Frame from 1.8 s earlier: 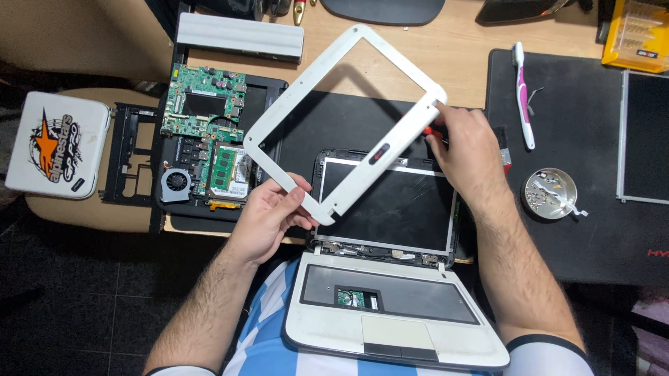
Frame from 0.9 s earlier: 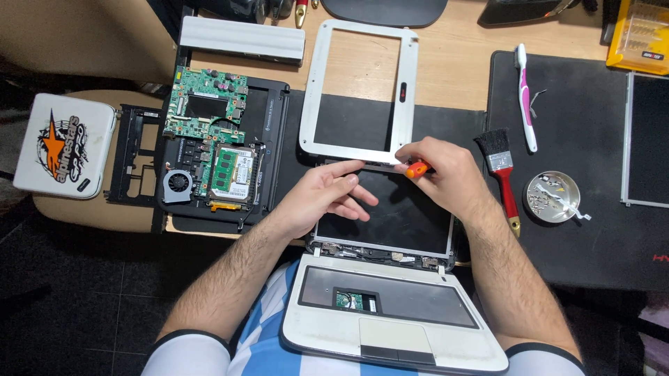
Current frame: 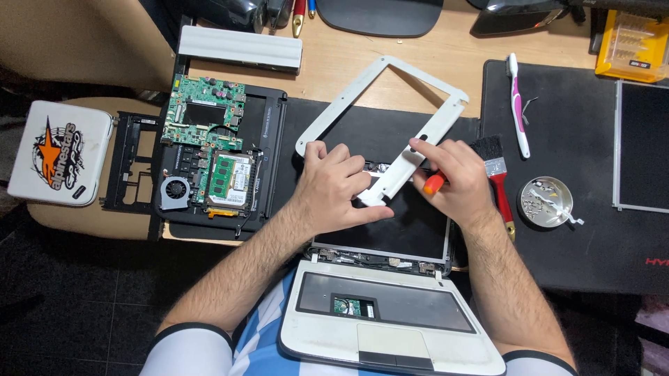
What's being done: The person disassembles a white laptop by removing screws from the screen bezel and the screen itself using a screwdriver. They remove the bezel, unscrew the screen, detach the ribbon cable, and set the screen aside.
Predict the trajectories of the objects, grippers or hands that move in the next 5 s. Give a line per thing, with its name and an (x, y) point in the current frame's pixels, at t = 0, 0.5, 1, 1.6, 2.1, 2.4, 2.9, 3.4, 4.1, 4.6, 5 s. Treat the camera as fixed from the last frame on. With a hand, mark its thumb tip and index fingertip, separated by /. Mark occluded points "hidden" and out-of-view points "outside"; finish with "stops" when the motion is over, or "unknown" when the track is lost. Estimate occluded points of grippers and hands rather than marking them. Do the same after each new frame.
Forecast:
white screen bezel: (382, 131) (391, 107) (382, 85) (372, 89) (371, 86) stops
red and orange screwdriver: (432, 184) (412, 164) (421, 161) (422, 159) (425, 159) (424, 160) (432, 163) (490, 175) stops
left hand: (395, 215)/(355, 194) (331, 155)/(340, 138) (354, 153)/(348, 139) (361, 163)/(343, 140) (364, 166)/(341, 135) (365, 164)/(342, 134) (326, 173)/(337, 150) (330, 195)/(334, 168) (339, 197)/(333, 172) stops
right hand: (415, 168)/(412, 143) (408, 150)/(408, 143) (418, 153)/(419, 144) (422, 151)/(425, 140) (422, 149)/(425, 135) (421, 149)/(426, 132) (427, 151)/(426, 143) (472, 177)/(488, 154) (491, 179)/(504, 157) (518, 174)/(498, 165) (517, 173)/(494, 151)

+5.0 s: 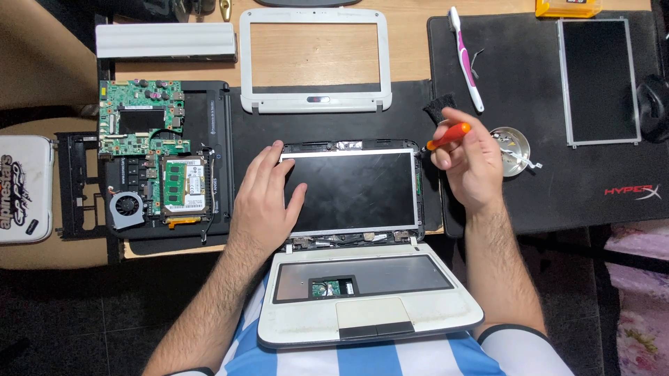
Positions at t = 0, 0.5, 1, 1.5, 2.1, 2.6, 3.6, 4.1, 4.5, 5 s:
red and orange screwdriver: (446, 138) (450, 143) (447, 139) (460, 136) (467, 137) (568, 151) (282, 125) (273, 139) (264, 152) (272, 141)
left hand: (302, 184)/(292, 162) (301, 183)/(292, 164) (301, 183)/(292, 163) (301, 183)/(292, 164) (301, 183)/(292, 163) (296, 188)/(286, 165) (302, 202)/(282, 180) stops
right hand: (472, 130)/(448, 112) (479, 134)/(456, 123) (467, 132)/(447, 125) (447, 127)/(461, 111) (460, 127)/(471, 117) (545, 144)/(548, 150) (274, 140)/(275, 126) (266, 155)/(258, 126) (260, 158)/(241, 145) (277, 125)/(253, 127)

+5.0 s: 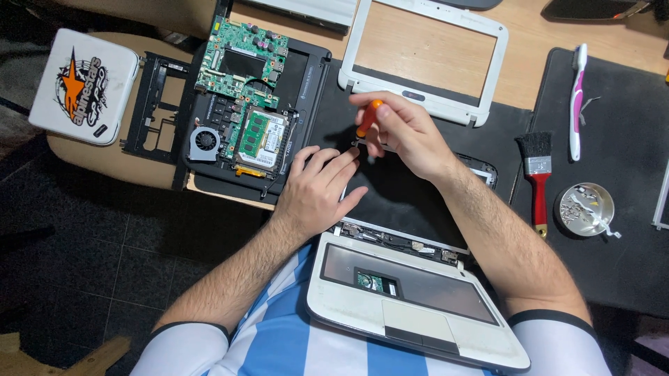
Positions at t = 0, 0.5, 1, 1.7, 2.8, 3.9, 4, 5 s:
red and orange screwdriver: (367, 120) (375, 123) (368, 118) (370, 115) (381, 115) outside outside (509, 258)
right hand: (380, 107)/(353, 101) (368, 121)/(367, 110) (381, 106)/(353, 95) (375, 111)/(354, 89) (376, 114)/(364, 103) (646, 214)/(652, 219) (656, 221)/(657, 223) (490, 255)/(512, 242)

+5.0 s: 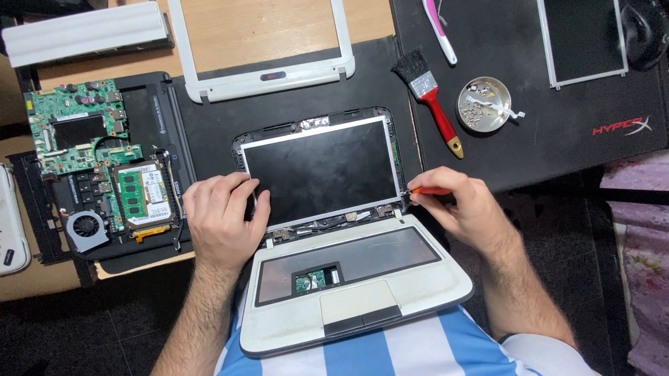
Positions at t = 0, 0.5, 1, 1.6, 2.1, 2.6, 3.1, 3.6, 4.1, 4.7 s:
red and orange screwdriver: (429, 191) (431, 201) (429, 190) (428, 189) (431, 183) (471, 160) (554, 98) (316, 180) (265, 200) (254, 222)
left hand: (263, 189)/(257, 183) (264, 188)/(257, 182) (265, 188)/(257, 182) (264, 189)/(257, 183) (264, 188)/(256, 182) (264, 188)/(257, 182) (240, 201)/(251, 188) (249, 234)/(249, 201) (252, 234)/(250, 208) (253, 233)/(252, 210)
right hand: (413, 195)/(422, 176) (432, 217)/(442, 192) (450, 186)/(430, 188) (446, 187)/(432, 180) (445, 186)/(436, 163) (507, 155)/(486, 140) (535, 92)/(544, 93) (318, 190)/(310, 176) (263, 214)/(256, 194) (246, 237)/(246, 223)

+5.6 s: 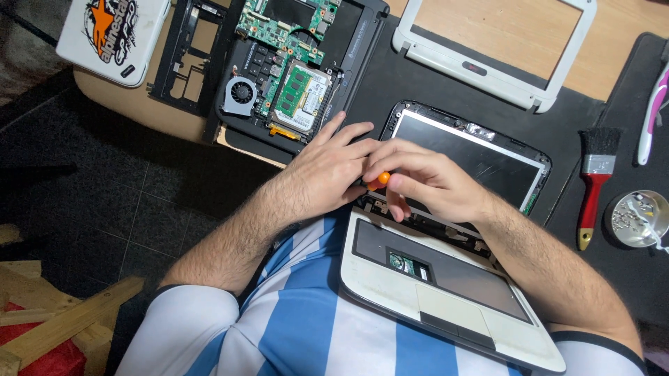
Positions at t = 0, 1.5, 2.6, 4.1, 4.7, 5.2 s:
red and orange screwdriver: (378, 182) (388, 173) outside (621, 258) (660, 242) (649, 254)
white laptop: (431, 240) (431, 240) (431, 240) (442, 250) (458, 205) (460, 202)
LCD screen panel: (461, 169) (461, 169) (461, 169) (478, 183) (517, 140) (525, 143)
left hand: (362, 191)/(365, 175) (362, 189)/(366, 175) (377, 175)/(393, 160) (404, 195)/(400, 129) (438, 150)/(454, 79) (486, 108)/(480, 67)
right hand: (388, 180)/(369, 183) (379, 191)/(374, 164) outside (631, 261)/(588, 253) (651, 238)/(615, 227) (620, 227)/(628, 234)

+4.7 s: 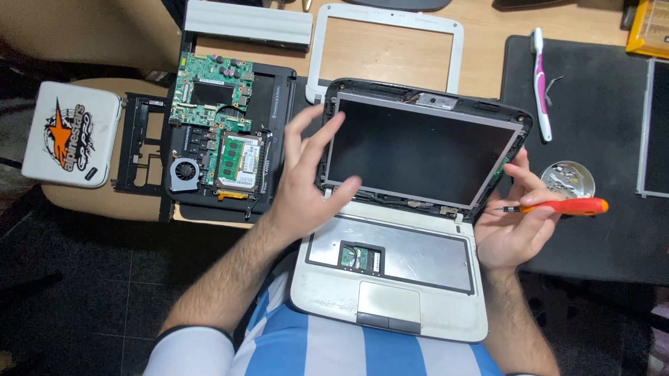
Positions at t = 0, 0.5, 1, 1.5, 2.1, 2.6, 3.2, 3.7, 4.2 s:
red and orange screwdriver: (559, 208) (554, 221) (564, 231) (566, 282) (556, 239) (481, 198) (477, 194) (475, 196) (509, 200)
white laptop: (391, 219) (391, 217) (389, 290) stops
LCD screen panel: (418, 153) (425, 153) (425, 183) (404, 226) (391, 223) stops
display ribbon cable: hidden hidden (390, 142) (390, 142) (390, 142) (389, 119) stops
left hand: (354, 178)/(341, 120) (381, 134)/(359, 105) (338, 177)/(343, 147) (320, 202)/(322, 204) (333, 201)/(336, 197) (421, 187)/(413, 183) (423, 185)/(408, 182) (418, 182)/(411, 181) (421, 176)/(414, 176)
right hand: (550, 207)/(524, 204) (523, 203)/(536, 208) (492, 204)/(537, 221) (495, 268)/(539, 262) (534, 233)/(518, 235) (453, 202)/(478, 186) (449, 195)/(476, 182) (447, 195)/(477, 183) (478, 189)/(506, 184)

